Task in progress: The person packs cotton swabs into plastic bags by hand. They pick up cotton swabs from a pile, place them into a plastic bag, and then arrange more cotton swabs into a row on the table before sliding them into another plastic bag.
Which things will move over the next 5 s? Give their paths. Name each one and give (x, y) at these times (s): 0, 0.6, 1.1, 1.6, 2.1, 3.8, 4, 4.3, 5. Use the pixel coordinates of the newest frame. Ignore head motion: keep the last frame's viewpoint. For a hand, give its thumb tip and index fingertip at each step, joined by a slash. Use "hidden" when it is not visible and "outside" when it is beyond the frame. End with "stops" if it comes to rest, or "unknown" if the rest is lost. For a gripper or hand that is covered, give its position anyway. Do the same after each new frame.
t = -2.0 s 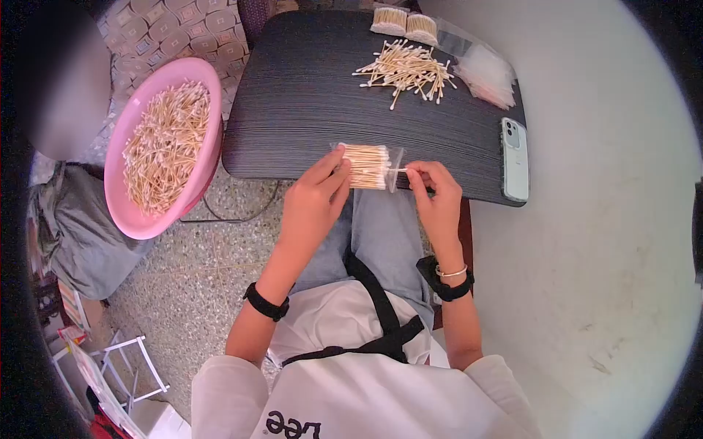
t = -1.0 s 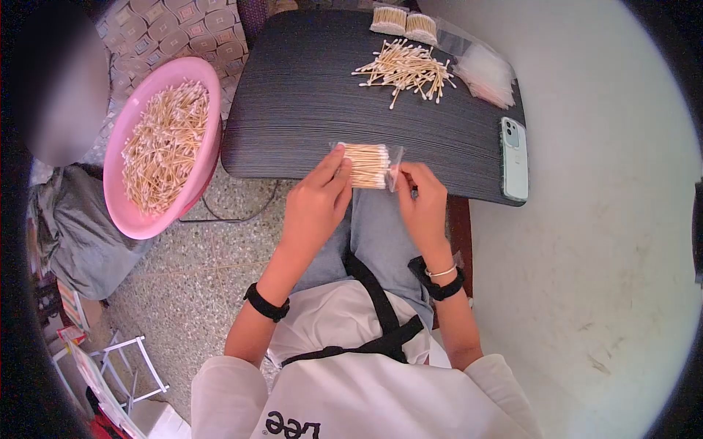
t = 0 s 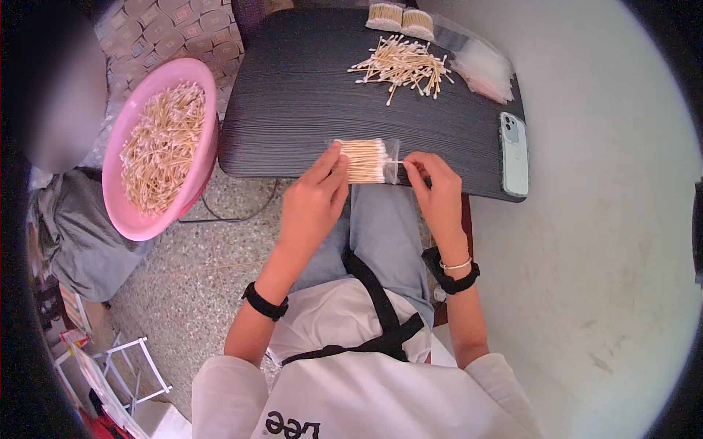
clear plastic bag of cotton swabs: (364, 161) (364, 160) (365, 161) (377, 133) (379, 141) hidden (375, 141) stops
left hand: (343, 178)/(345, 160) (341, 180)/(347, 155) (338, 179)/(334, 142) (380, 138)/(375, 113) (374, 130)/(374, 128) unknown
right hand: (408, 167)/(411, 160) (389, 173)/(388, 160) (396, 166)/(395, 158) (393, 133)/(387, 114) (383, 132)/(388, 126) unknown

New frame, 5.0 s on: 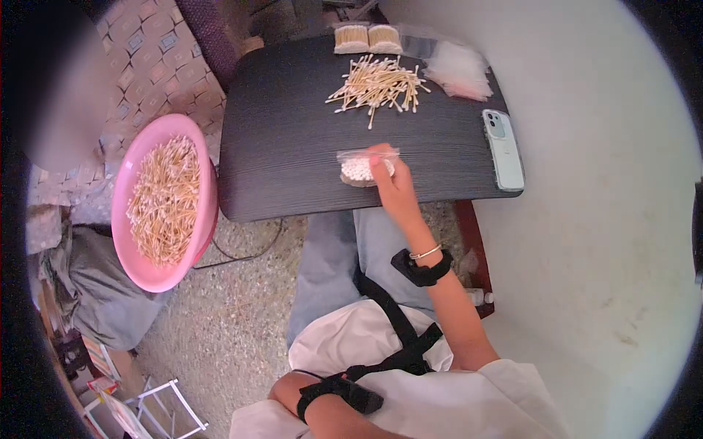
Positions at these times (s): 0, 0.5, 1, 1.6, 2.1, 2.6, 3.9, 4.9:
clear plastic bag of cotton swabs: (364, 169) (369, 166) (357, 164) (339, 166) (340, 166) (346, 166) (359, 163) (344, 180)
pair of cotton swabs: hidden hidden hidden hidden (399, 114) (415, 145) (405, 199) (375, 196)
left hand: outside (361, 154)/(357, 138) (334, 128)/(347, 144) (322, 127)/(333, 144) (324, 129)/(333, 143) (331, 130)/(326, 117) (348, 190)/(343, 156) (363, 218)/(356, 195)
right hand: (369, 158)/(363, 158) (379, 152)/(366, 151) (361, 160)/(354, 162) (368, 126)/(391, 96) (407, 121)/(411, 121) (428, 151)/(429, 148) (420, 206)/(418, 213) (387, 197)/(387, 216)

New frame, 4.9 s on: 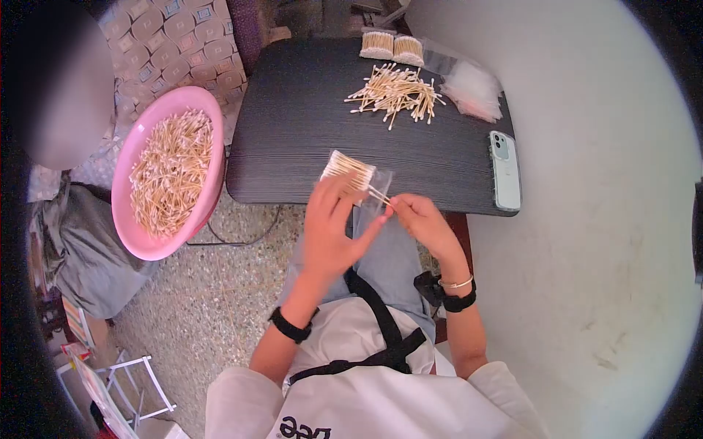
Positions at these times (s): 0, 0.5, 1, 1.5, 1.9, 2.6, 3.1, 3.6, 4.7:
pair of cotton swabs: (380, 196) (367, 199) (362, 199) (359, 199) (356, 196) hidden hidden hidden hidden
left hand: (367, 215)/(364, 191) (366, 213)/(359, 203) (362, 211)/(358, 197) (342, 205)/(342, 180) (357, 212)/(351, 204) (341, 185)/(342, 163) (344, 180)/(342, 165) (345, 181)/(342, 164) (329, 174)/(334, 162)
right hand: (391, 199)/(388, 217) (379, 207)/(376, 223) (372, 209)/(369, 220) (368, 202)/(366, 214) (368, 201)/(365, 208) (371, 206)/(368, 213) (365, 201)/(363, 211) (367, 201)/(372, 208) (371, 196)/(372, 201)

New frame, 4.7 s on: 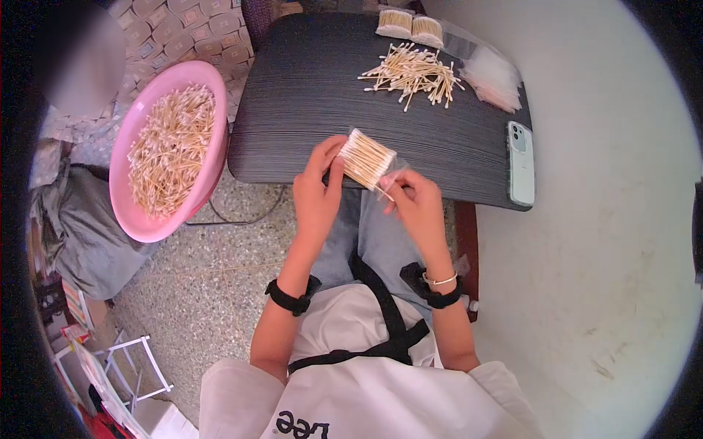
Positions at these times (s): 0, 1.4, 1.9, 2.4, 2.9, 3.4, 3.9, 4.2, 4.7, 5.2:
left hand: (339, 155)/(344, 142) (345, 153)/(343, 141) (345, 154)/(344, 139) (342, 154)/(343, 140) (344, 154)/(344, 139) (347, 156)/(344, 142) (349, 157)/(344, 142) (339, 157)/(336, 142) (358, 170)/(358, 145) (361, 171)/(358, 145)
right hand: (383, 180)/(383, 186) (385, 185)/(388, 188) (383, 179)/(384, 183) (381, 182)/(383, 181) (375, 189)/(380, 189) (374, 183)/(381, 186) (375, 180)/(383, 182) (428, 183)/(423, 176) (601, 312)/(611, 283) (539, 333)/(543, 296)

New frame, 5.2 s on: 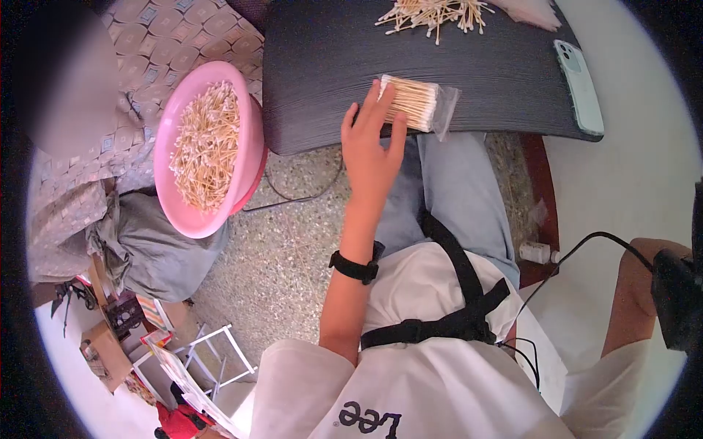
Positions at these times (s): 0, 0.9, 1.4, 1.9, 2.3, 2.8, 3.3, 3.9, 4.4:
clear plastic bag of cotton swabs: (415, 105) (415, 104) (422, 101) (421, 99) (420, 101) (416, 95) (398, 97) stops
pair of cotton swabs: hidden hidden hidden (474, 10) (516, 9) (480, 126) (454, 116) (445, 104) (445, 103)
left hand: (403, 115)/(391, 88) (402, 116)/(391, 86) (438, 115)/(429, 77) (437, 113)/(429, 78) (436, 113)/(428, 79) (451, 123)/(439, 102) (431, 116)/(427, 109) (439, 131)/(436, 122) (437, 129)/(436, 114)

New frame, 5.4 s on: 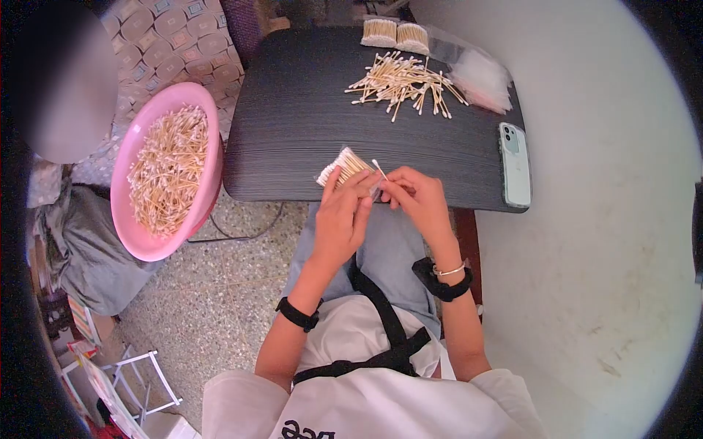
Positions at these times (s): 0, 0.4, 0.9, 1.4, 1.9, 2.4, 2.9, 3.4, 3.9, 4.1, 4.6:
clear plastic bag of cotton swabs: (347, 171) (347, 171) (348, 172) (348, 172) (348, 172) (347, 173) (348, 172) (350, 171) (381, 175) (387, 167) (385, 193)
pair of cotton swabs: (382, 173) (389, 179) (395, 200) (385, 196) (382, 190) (385, 188) hidden hidden hidden hidden hidden
left hand: (369, 196)/(369, 192) (367, 196)/(370, 192) (373, 200)/(370, 196) (375, 203)/(372, 197) (376, 204)/(374, 196) (375, 200)/(374, 194) (374, 197)/(374, 191) (375, 201)/(377, 179) (384, 187)/(380, 157) (391, 170)/(389, 155) (371, 160)/(377, 153)
right hand: (383, 182)/(385, 184) (397, 189)/(397, 190) (405, 212)/(402, 213) (396, 207)/(395, 209) (387, 193)/(390, 195) (388, 195)/(397, 196) (387, 191)/(390, 176) (385, 183)/(389, 173) (417, 170)/(414, 149) (402, 172)/(402, 150) (405, 164)/(401, 160)

